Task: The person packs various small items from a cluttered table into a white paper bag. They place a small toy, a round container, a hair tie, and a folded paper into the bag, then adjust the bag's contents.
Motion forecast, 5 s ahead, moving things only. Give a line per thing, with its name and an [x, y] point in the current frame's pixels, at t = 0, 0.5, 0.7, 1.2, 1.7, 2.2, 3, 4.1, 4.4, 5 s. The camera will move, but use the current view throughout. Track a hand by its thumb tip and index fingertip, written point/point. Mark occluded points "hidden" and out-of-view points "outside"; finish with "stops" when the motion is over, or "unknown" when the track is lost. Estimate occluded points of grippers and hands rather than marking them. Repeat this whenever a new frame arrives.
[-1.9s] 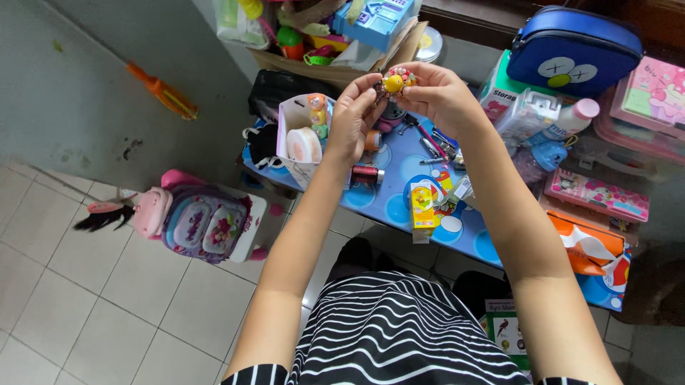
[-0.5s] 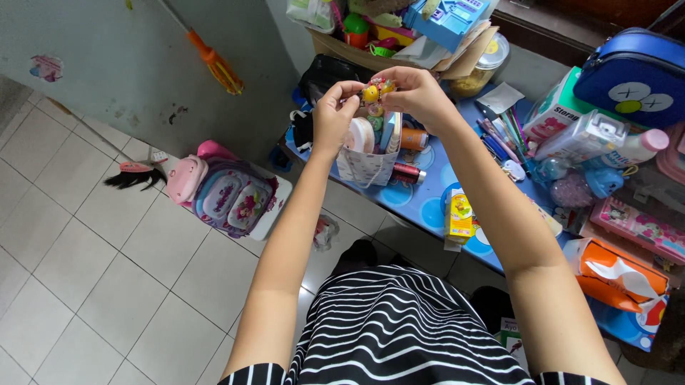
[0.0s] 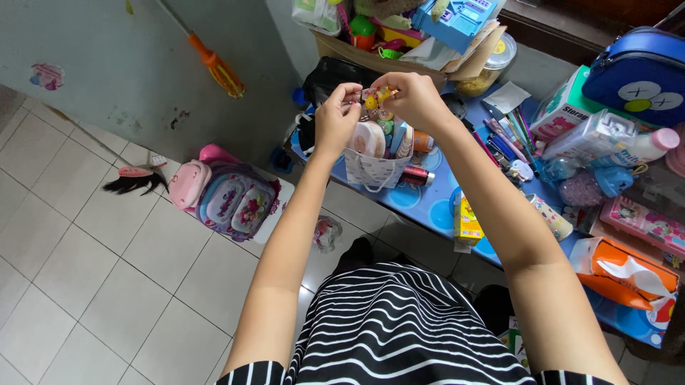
small yellow and pink toy: [375, 101] [375, 102] [379, 103] [381, 107] [384, 110] stops
left hand: [356, 105]/[362, 89] [358, 105]/[365, 85] [357, 102]/[366, 85] [356, 103]/[364, 86] [358, 102]/[363, 87] [355, 100]/[364, 87] [379, 99]/[389, 87] [490, 102]/[502, 81] [518, 121]/[531, 101] [511, 138]/[526, 120]
right hand: [386, 104]/[374, 91] [382, 103]/[373, 94] [380, 107]/[372, 97] [377, 108]/[374, 102] [373, 105]/[371, 99] [387, 79]/[385, 85] [439, 88]/[432, 90] [536, 107]/[522, 106] [560, 123]/[544, 121] [568, 140]/[557, 137]

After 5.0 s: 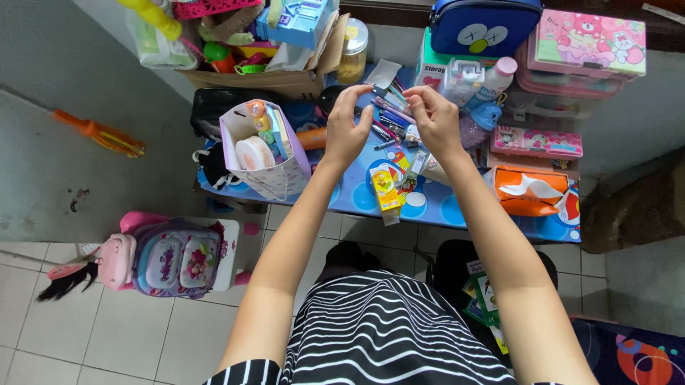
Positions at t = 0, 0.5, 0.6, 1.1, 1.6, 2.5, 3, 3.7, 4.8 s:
small translucent packet of hair ties: [382, 74] [382, 74] [382, 74] [382, 74] [382, 74] [382, 74] [382, 74] [366, 83] [355, 114]
bunch of colorful pens: [392, 115] [392, 115] [392, 115] [392, 115] [392, 115] [392, 115] [392, 115] [372, 120] [391, 127]
left hand: [369, 107]/[373, 87] [381, 110]/[387, 92] [382, 111]/[387, 94] [384, 112]/[386, 94] [381, 109]/[380, 93] [368, 104]/[367, 90] [361, 116]/[358, 101] [356, 126]/[355, 107] [348, 139]/[353, 120]
right hand: [412, 94]/[404, 94] [426, 99]/[417, 98] [428, 101]/[419, 99] [424, 103]/[417, 100] [409, 104]/[406, 94] [385, 97]/[388, 83] [371, 95]/[376, 78] [364, 109]/[368, 90] [357, 141]/[354, 125]

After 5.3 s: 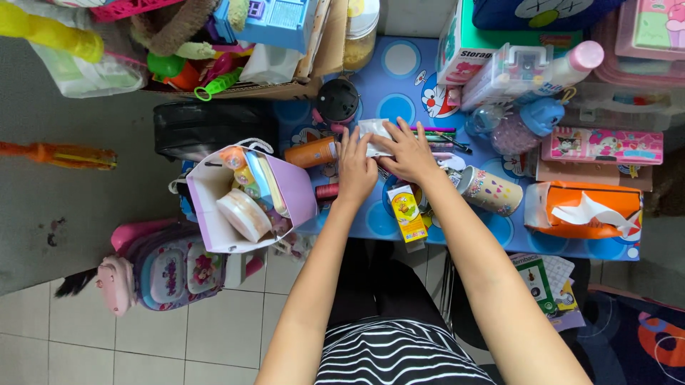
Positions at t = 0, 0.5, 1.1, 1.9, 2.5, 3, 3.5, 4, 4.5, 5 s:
small translucent packet of hair ties: [374, 135] [382, 151] [392, 167] [430, 180] [447, 197] [462, 220] [460, 242] [414, 301] [288, 341] [162, 359]
bunch of colorful pens: [435, 144] [436, 153] [439, 156] [420, 173] stops
left hand: [367, 161]/[370, 134] [367, 173]/[371, 144] [375, 175]/[374, 147] [399, 176]/[392, 146] [419, 178]/[410, 150] [431, 186]/[423, 170] [427, 195]/[417, 180] [382, 216]/[367, 192] [293, 234]/[271, 210] [190, 249]/[178, 236]
right hand: [379, 160]/[372, 139] [385, 164]/[377, 156] [398, 161]/[392, 155] [431, 155]/[429, 155] [447, 164]/[443, 162] [455, 174]/[451, 171] [441, 193]/[446, 173] [407, 212]/[406, 201] [316, 223]/[312, 199] [225, 236]/[214, 216]

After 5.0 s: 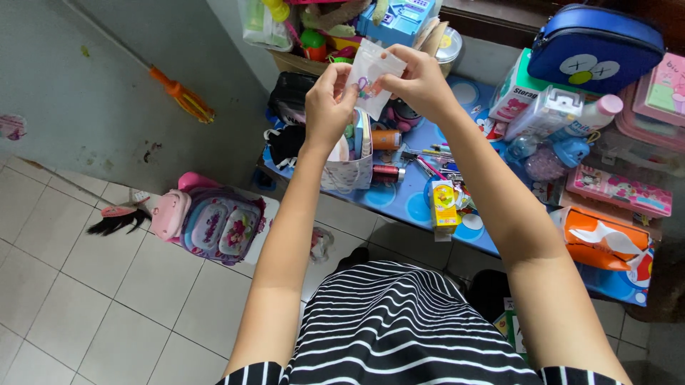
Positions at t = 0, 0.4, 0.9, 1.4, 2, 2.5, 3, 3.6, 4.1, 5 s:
white and lilac paper bag: [350, 153] [350, 153] [350, 153] [350, 153] [350, 153] [350, 153] [350, 153] [350, 153] [350, 153] [341, 142]
small translucent packet of hair ties: [374, 78] [341, 87] [324, 97] [318, 100] [322, 107] [323, 111] [325, 112] hidden hidden [338, 119]
left hand: [355, 86]/[355, 75] [321, 93]/[320, 88] [307, 104]/[304, 99] [302, 103]/[297, 82] [305, 107]/[305, 101] [298, 104]/[297, 102] [300, 109]/[298, 108] [308, 114]/[307, 113] [312, 114]/[310, 107] [303, 115]/[310, 107]
right hand: [380, 79]/[378, 68] [342, 87]/[341, 76] [325, 98]/[321, 81] [322, 100]/[317, 86] [328, 107]/[326, 98] [322, 107]/[317, 95] [325, 123]/[326, 111] [323, 115]/[328, 115] [324, 117]/[328, 115] [358, 108]/[360, 87]

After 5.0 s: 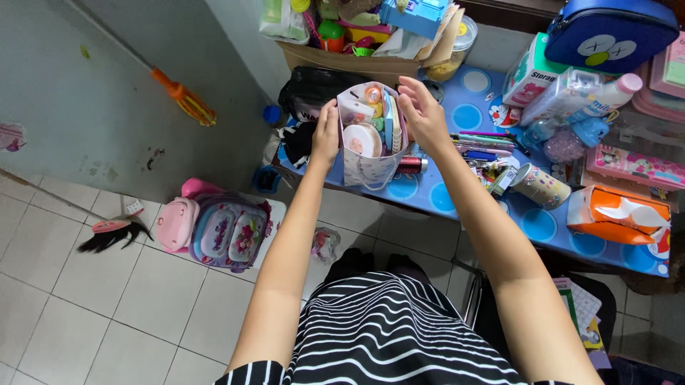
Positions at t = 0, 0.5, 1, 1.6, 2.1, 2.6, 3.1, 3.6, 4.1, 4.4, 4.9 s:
white and lilac paper bag: [370, 135] [375, 142] [373, 145] [374, 146] [378, 150] [384, 154] [374, 155] [365, 151] [363, 149] [366, 147] [373, 149]
left hand: [332, 109]/[335, 101] [339, 132]/[344, 124] [342, 155]/[345, 145] [354, 187]/[344, 163] [391, 196]/[364, 157] [406, 186]/[395, 181] [358, 131]/[349, 138] [342, 134]/[338, 125] [332, 138]/[330, 112] [332, 131]/[332, 112] [340, 132]/[343, 112]
right hand: [400, 96]/[400, 75] [412, 146]/[406, 119] [395, 189]/[403, 149] [382, 186]/[404, 148] [388, 171]/[421, 126] [403, 142]/[419, 91] [399, 102]/[397, 83] [365, 93]/[370, 112] [368, 111]/[363, 104] [373, 108]/[371, 100] [395, 113]/[390, 104]

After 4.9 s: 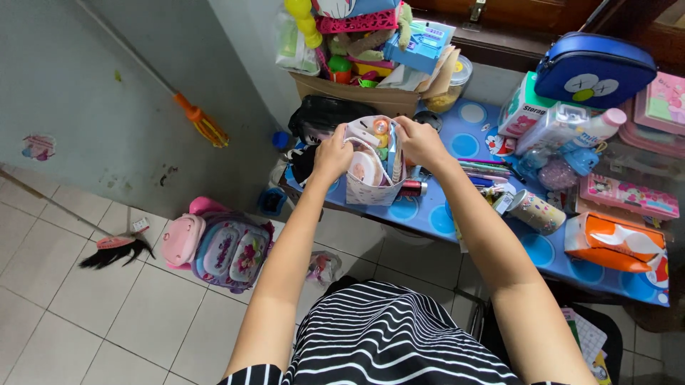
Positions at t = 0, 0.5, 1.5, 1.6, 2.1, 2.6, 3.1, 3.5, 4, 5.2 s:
white and lilac paper bag: [375, 160] [382, 159] [496, 111] [507, 106] [542, 88] [538, 87] [532, 82] [527, 77] [524, 67] [514, 71]
left hand: [345, 143]/[349, 126] [354, 138]/[362, 122] [465, 80]/[478, 75] [478, 75]/[494, 63] [517, 60]/[529, 41] [521, 62]/[526, 49] [510, 61]/[516, 51] [509, 56]/[516, 45] [511, 48]/[510, 35] [493, 47]/[493, 81]
right hand: [395, 127]/[391, 120] [413, 131]/[408, 122] [557, 77]/[541, 75] [570, 74]/[556, 71] [606, 61]/[592, 57] [591, 63]/[579, 57] [580, 57]/[568, 54] [573, 54]/[561, 52] [559, 51]/[557, 45] [522, 102]/[504, 121]

